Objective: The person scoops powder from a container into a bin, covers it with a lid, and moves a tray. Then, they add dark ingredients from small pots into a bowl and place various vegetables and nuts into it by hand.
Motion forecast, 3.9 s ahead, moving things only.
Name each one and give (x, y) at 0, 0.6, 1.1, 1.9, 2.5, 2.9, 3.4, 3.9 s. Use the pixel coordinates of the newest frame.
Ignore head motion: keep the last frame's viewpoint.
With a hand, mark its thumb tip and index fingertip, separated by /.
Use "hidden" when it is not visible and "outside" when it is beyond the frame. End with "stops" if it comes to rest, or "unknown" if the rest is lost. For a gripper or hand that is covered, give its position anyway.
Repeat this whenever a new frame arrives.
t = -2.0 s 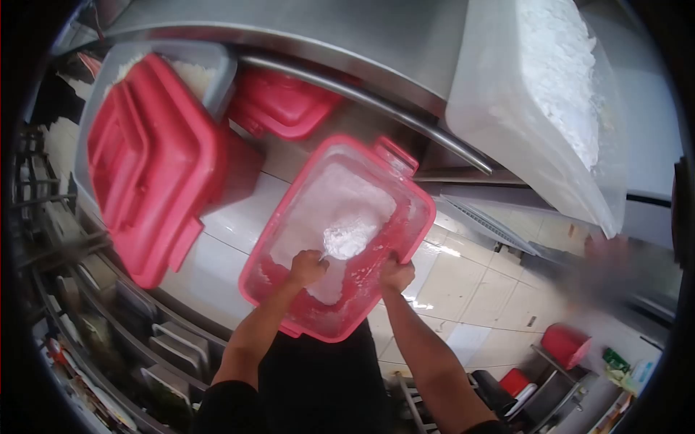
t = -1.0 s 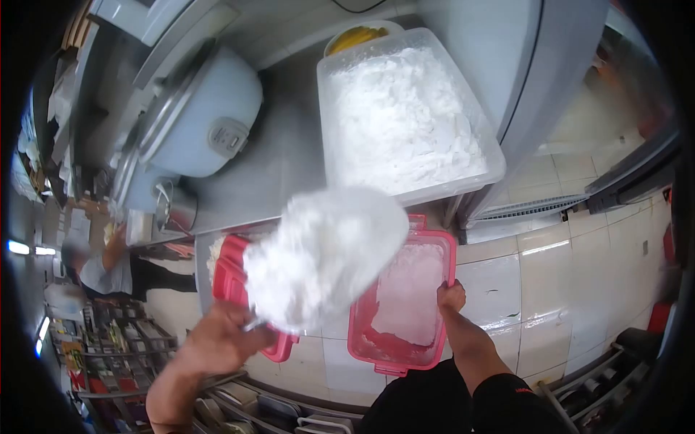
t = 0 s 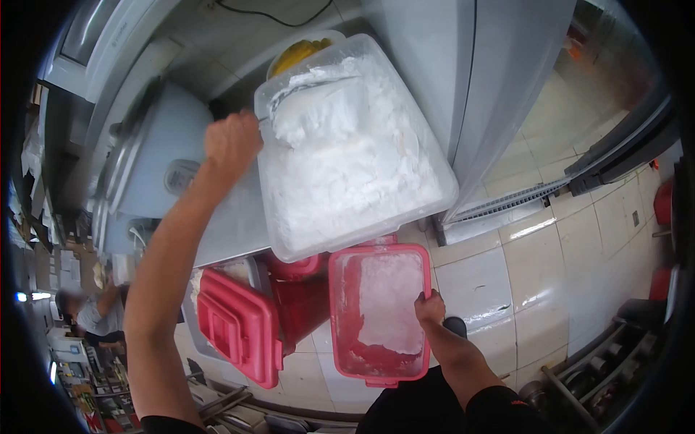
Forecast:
metal scoop: (315, 106) (271, 90) (191, 191) (376, 321) (383, 289) (385, 284) (374, 315) (327, 359)
red plastic bin: (379, 312) (381, 313) (382, 313) (385, 307) (386, 306) (386, 305) (385, 308) (390, 304)
left hand: (250, 127)/(245, 128) (195, 115)/(191, 114) (195, 276)/(192, 286) (379, 337)/(377, 337) (386, 302)/(386, 304) (384, 306)/(385, 309) (364, 349)/(362, 351) (293, 408)/(292, 407)

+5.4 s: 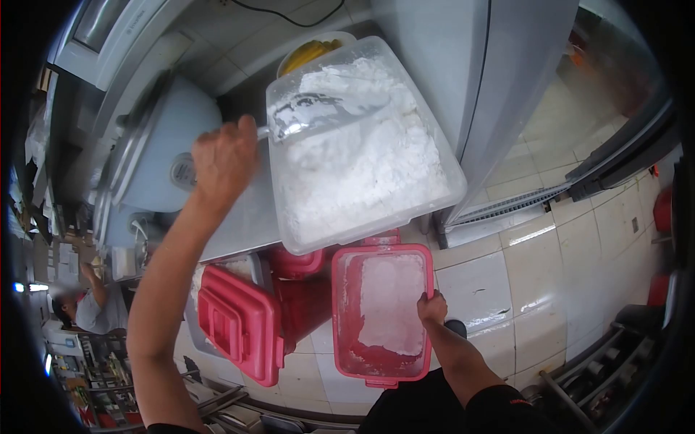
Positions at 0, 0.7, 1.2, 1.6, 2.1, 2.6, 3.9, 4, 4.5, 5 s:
metal scoop: (324, 114) (300, 87) (306, 118) (277, 115) (221, 139) (345, 348) (341, 332) (341, 332) hidden hidden
red plastic bin: (382, 312) (383, 313) (383, 313) (383, 312) (382, 312) (387, 308) (348, 335) stops
red plastic lid: (238, 323) (238, 323) (238, 323) (238, 323) (238, 323) (238, 323) (260, 365) (293, 367) (378, 321) (381, 314)
left hand: (241, 138)/(241, 135) (221, 116)/(216, 117) (223, 153)/(219, 151) (198, 154)/(192, 151) (193, 225)/(191, 227) (339, 383)/(333, 386) (264, 420)/(272, 412) (290, 427)/(300, 423) (331, 355)/(336, 361) (336, 358)/(326, 359)
right hand: (425, 291)/(431, 293) (425, 291)/(430, 293) (424, 291)/(430, 293) (424, 292)/(430, 293) (424, 292)/(429, 294) (426, 292)/(432, 292) (326, 379)/(332, 367) (374, 390)/(378, 382) (431, 350)/(436, 356) (426, 336)/(444, 326)

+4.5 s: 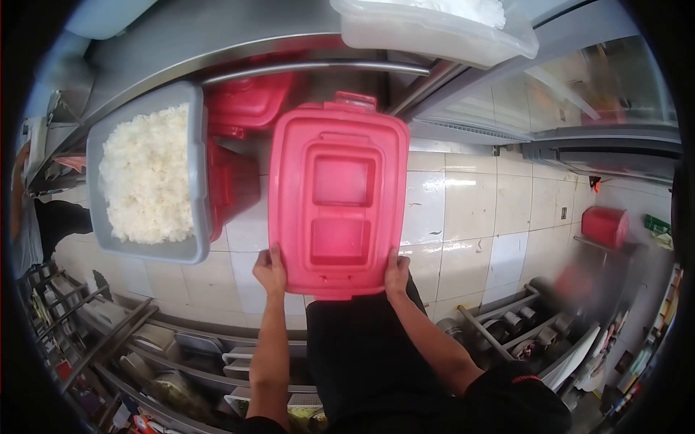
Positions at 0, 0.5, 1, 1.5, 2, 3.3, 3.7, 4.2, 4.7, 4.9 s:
red plastic bin: (340, 206) (340, 206) (319, 191) (316, 177) (302, 128) (265, 106) (316, 91) hidden hidden hidden
red plastic lid: (338, 200) (336, 191) (318, 188) (316, 174) (300, 124) (282, 88) (329, 79) hidden hidden hidden
clear tray of white powder: (437, 20) (437, 20) (437, 20) (437, 20) (437, 20) (437, 20) (437, 20) (437, 20) outside outside
left hand: (274, 241)/(277, 251) (275, 248)/(260, 251) (311, 267)/(317, 263) (312, 258)/(318, 254) (315, 183)/(318, 191) (331, 115)/(323, 124) (306, 227)/(308, 222) (305, 26)/(326, 40) (362, 57)/(360, 56) (355, 37)/(367, 39)
right hand: (393, 246)/(393, 256) (391, 227)/(411, 219) (339, 102)/(356, 93) (351, 206)/(386, 177) (360, 126)/(393, 99) (335, 72)/(351, 52) (354, 77)/(362, 64) (534, 78)/(491, 65) (519, 80)/(493, 68) (531, 78)/(492, 56)

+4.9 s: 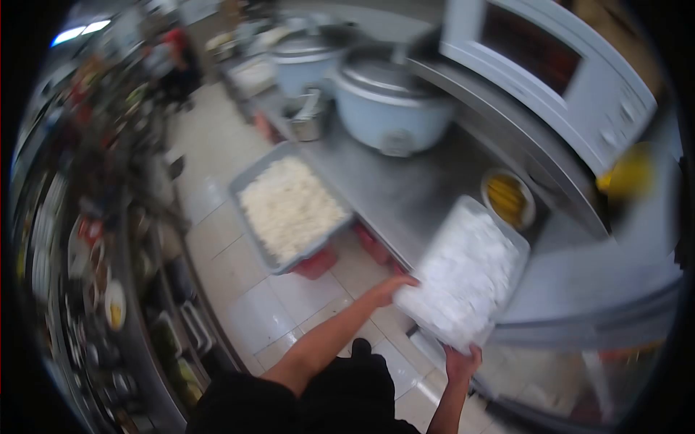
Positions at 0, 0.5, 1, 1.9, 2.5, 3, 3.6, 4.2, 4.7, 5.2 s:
clear tray of white powder: (464, 273) (436, 297) (287, 284) (146, 228) (148, 228) (156, 228) (158, 228) (153, 227) stops
bunched blue and tan cloths: hidden hidden (108, 227) (108, 227) (108, 227) (108, 227) (108, 227) (108, 227) (165, 275) (165, 306)
left hand: (415, 280)/(421, 282) (372, 322)/(378, 320) (233, 336)/(247, 321) (139, 264)/(146, 263) (143, 262)/(150, 256) (160, 262)/(164, 256) (168, 255)/(171, 255) (153, 253)/(165, 259) (190, 340)/(197, 341) (227, 400)/(233, 402)
right hand: (472, 344)/(471, 325) (455, 371)/(456, 348) (351, 338)/(349, 320) (164, 209)/(170, 209) (166, 209)/(168, 209) (176, 205)/(176, 208) (177, 189)/(177, 196) (172, 184)/(177, 194) (141, 289)/(128, 280) (149, 326)/(137, 316)

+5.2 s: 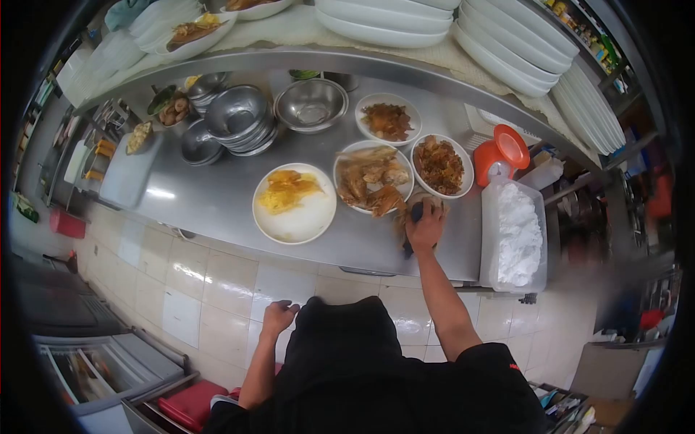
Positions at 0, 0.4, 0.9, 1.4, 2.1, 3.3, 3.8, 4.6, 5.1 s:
bunched blue and tan cloths: (416, 219) (452, 235) (453, 245) stops
left hand: (297, 303)/(290, 302) (283, 324)/(275, 322) (279, 316)/(284, 317) (289, 322)/(289, 319) (294, 334)/(296, 334) (249, 341)/(254, 340) (255, 346)/(256, 347) (246, 345)/(251, 346) (267, 362)/(267, 361)
right hand: (410, 214)/(425, 200) (448, 237)/(467, 222) (362, 296)/(364, 296) (367, 287)/(373, 285) (349, 261)/(347, 252) (256, 228)/(255, 224) unknown

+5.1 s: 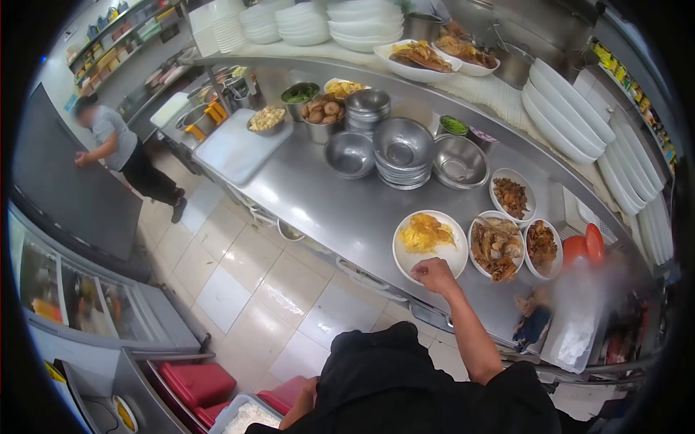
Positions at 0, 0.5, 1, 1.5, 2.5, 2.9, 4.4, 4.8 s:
left hand: (320, 379)/(319, 378) (305, 361)/(306, 362) (314, 364)/(314, 364) (311, 367)/(311, 364) (316, 372)/(318, 366) (316, 360)/(317, 355) (492, 203)/(487, 196) (498, 194)/(493, 187)
right hand: (413, 274)/(414, 269) (478, 430)/(464, 429) (399, 316)/(388, 315) (458, 369)/(463, 364) (428, 360)/(435, 365) (426, 359)/(431, 366) (535, 274)/(543, 271) (536, 282)/(543, 281)

